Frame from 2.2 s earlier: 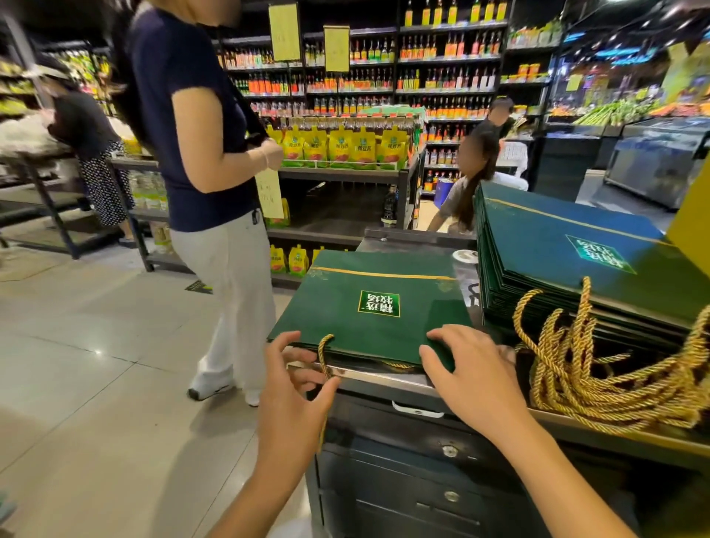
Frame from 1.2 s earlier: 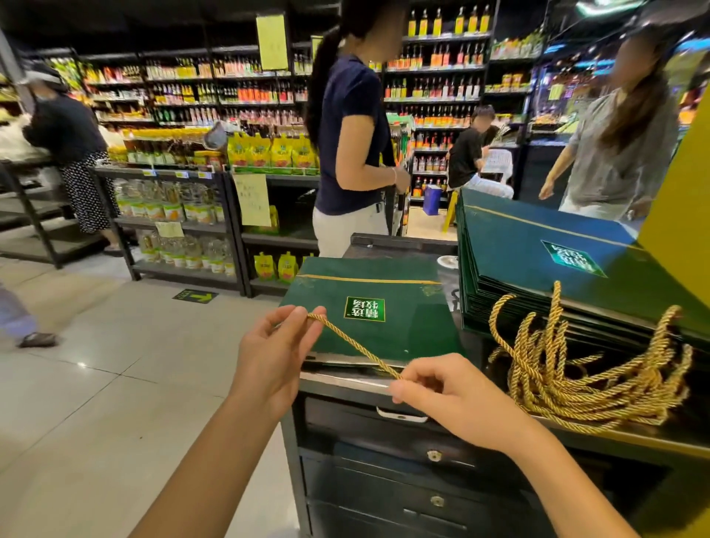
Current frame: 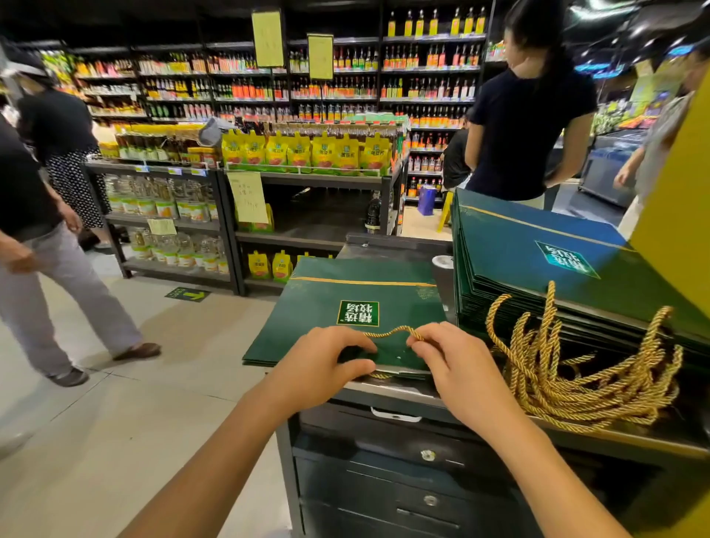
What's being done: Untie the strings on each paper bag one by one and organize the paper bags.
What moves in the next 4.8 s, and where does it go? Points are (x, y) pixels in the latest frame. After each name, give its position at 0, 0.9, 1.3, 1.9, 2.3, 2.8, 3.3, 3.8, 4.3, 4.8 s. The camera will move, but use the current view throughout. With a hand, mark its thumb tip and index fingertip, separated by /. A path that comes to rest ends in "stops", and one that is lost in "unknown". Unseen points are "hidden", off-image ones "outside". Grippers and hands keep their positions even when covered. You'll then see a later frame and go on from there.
green paper gift bag with gold rope handles: (349, 314) (349, 316) (350, 315) (351, 314) (353, 314) (351, 317) (350, 316) (343, 272) (361, 260) (325, 292)
left hand: (373, 361)/(378, 344) (368, 346)/(374, 346) (370, 338)/(370, 342) (399, 369)/(391, 361) (394, 364)/(395, 367) (376, 396)/(367, 379) (266, 344)/(251, 328) (253, 268)/(272, 263) (302, 327)/(312, 339) (250, 339)/(242, 315)
right hand: (414, 339)/(405, 344) (396, 344)/(396, 341) (403, 359)/(393, 346) (413, 350)/(395, 344) (413, 352)/(396, 341) (410, 362)/(396, 349) (347, 368)/(356, 337) (352, 313)/(338, 267) (386, 264)/(375, 253) (342, 309)/(352, 284)

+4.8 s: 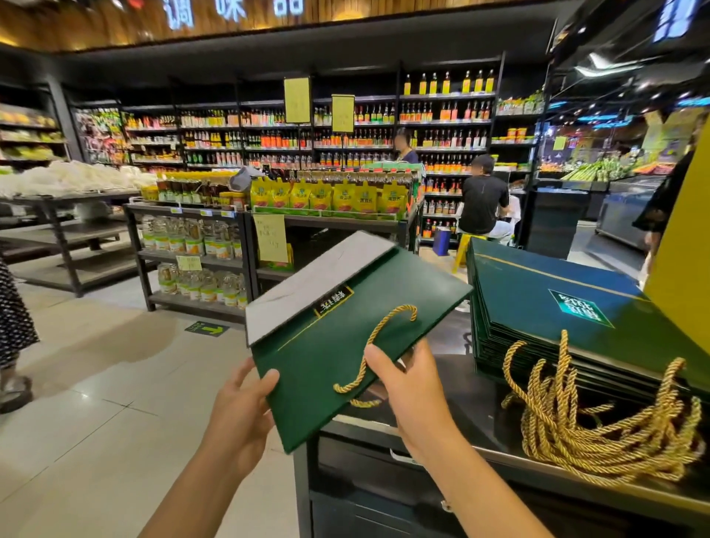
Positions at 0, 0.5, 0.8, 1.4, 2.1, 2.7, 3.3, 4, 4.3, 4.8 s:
green paper gift bag with gold rope handles: (349, 333) (352, 369) (354, 365) (351, 363) (357, 364) (361, 365) (355, 364) (356, 366) (359, 363) (347, 292)
left hand: (278, 375)/(271, 352) (280, 372)/(290, 347) (284, 361)/(297, 352) (424, 400)/(427, 390) (401, 335)/(406, 344) (311, 404)/(332, 397) (320, 337)/(327, 345) (280, 378)/(286, 377) (285, 360)/(288, 355) (293, 341)/(299, 348)
right hand: (365, 350)/(375, 326) (406, 400)/(407, 424) (423, 379)/(410, 365) (427, 384)/(416, 366) (426, 383)/(414, 364) (426, 384)/(415, 366) (426, 383)/(414, 366) (407, 377)/(400, 353) (333, 422)/(346, 342) (376, 309)/(368, 323)

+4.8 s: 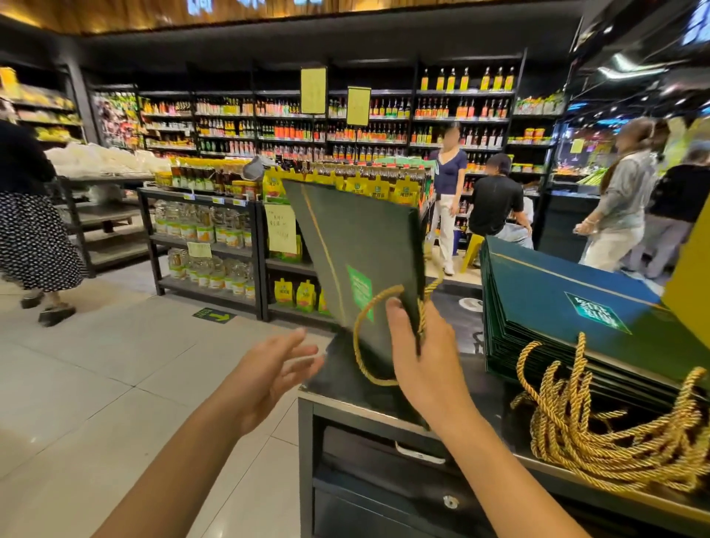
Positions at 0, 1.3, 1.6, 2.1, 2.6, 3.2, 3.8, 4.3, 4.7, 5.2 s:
green paper gift bag with gold rope handles: (364, 283) (354, 350) (355, 354) (354, 354) (351, 351) (357, 356) (359, 354) (355, 353) (353, 355) (323, 335)
left hand: (306, 330)/(311, 337) (290, 343)/(286, 351) (292, 342)/(281, 341) (407, 385)/(418, 383) (392, 344)/(394, 351) (332, 379)/(318, 376) (332, 373)/(333, 381) (318, 314)/(326, 320) (305, 357)/(303, 335) (260, 339)/(246, 300)
right hand: (392, 302)/(383, 315) (426, 375)/(416, 360) (430, 376)/(417, 360) (429, 380)/(416, 360) (428, 380)/(411, 363) (427, 381)/(410, 362) (427, 382)/(412, 363) (426, 381)/(410, 362) (415, 375)/(420, 349) (386, 345)/(399, 314)

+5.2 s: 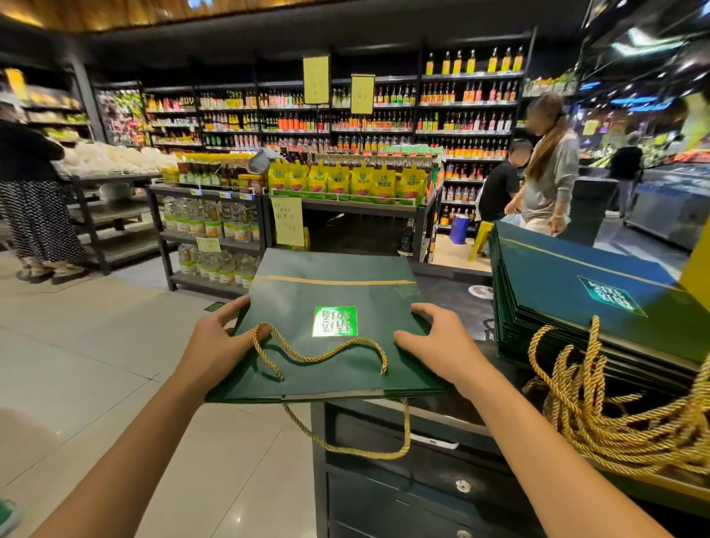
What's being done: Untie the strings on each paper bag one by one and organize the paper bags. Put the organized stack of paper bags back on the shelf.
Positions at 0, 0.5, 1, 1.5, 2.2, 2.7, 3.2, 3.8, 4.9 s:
green paper gift bag with gold rope handles: (333, 324) (383, 223) (595, 255) (603, 290) (582, 312) (581, 317) (601, 308) (597, 320) (583, 321)
stack of large green paper bags: (608, 315) (608, 315) (608, 315) (608, 315) (608, 315) (608, 315) (608, 315) (608, 280) (600, 300)
left hand: (270, 329)/(255, 291) (313, 207)/(295, 186) (501, 237)/(500, 218) (532, 240)/(519, 234) (557, 293)/(560, 273) (554, 298)/(558, 275) (551, 244)/(545, 243) (549, 233)/(540, 242) (539, 270)/(524, 281)
right hand: (396, 332)/(408, 302) (463, 226)/(487, 220) (691, 279)/outside (668, 284)/(674, 270) (610, 308)/(627, 288) (605, 312)/(623, 290) (627, 280)/(631, 271) (623, 270)/(624, 275) (652, 310)/(657, 299)

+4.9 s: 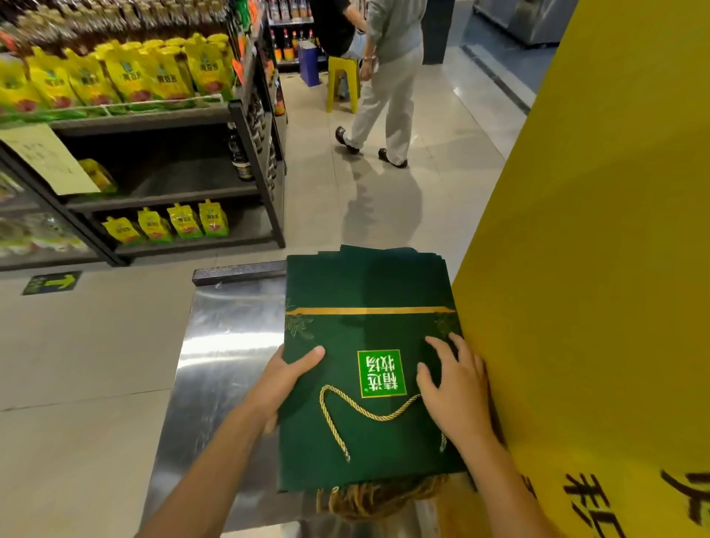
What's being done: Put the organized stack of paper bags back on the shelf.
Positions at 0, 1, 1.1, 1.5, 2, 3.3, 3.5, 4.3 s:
green paper gift bag with gold rope handles: (375, 372) (287, 367) (252, 379) (169, 411) (215, 402) (197, 392) stops
stack of large green paper bags: (377, 383) (284, 375) (248, 387) (164, 422) (211, 411) (202, 396) stops
stack of smaller green paper bags: hidden (416, 321) (416, 321) (416, 321) (416, 321) (383, 338) (380, 338) (370, 335)
left hand: (327, 352)/(322, 346) (203, 354)/(215, 340) (163, 363)/(182, 347) (83, 401)/(104, 390) (147, 394)/(151, 395) (372, 327)/(334, 309) (365, 321)/(334, 334) (347, 320)/(347, 336)
right hand: (421, 362)/(429, 335) (338, 321)/(365, 304) (306, 329)/(330, 314) (202, 368)/(243, 355) (244, 365)/(283, 372) (412, 343)/(425, 324) (403, 339)/(422, 319) (401, 324)/(438, 310)

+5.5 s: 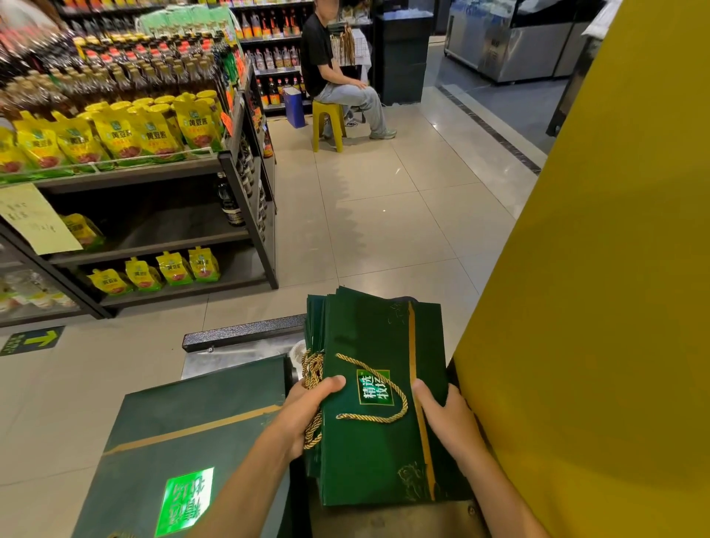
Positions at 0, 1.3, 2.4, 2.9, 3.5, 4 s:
stack of large green paper bags: (192, 483) (192, 483) outside outside outside outside
stack of smaller green paper bags: (377, 394) (142, 502) (175, 494) (174, 491) outside outside
left hand: (348, 385)/(341, 384) (75, 490)/(117, 496) (103, 489)/(143, 500) (102, 489)/(141, 496) outside outside
right hand: (412, 378)/(431, 380) (194, 452)/(219, 449) (213, 474)/(248, 472) (212, 476)/(246, 479) outside/(45, 504) outside

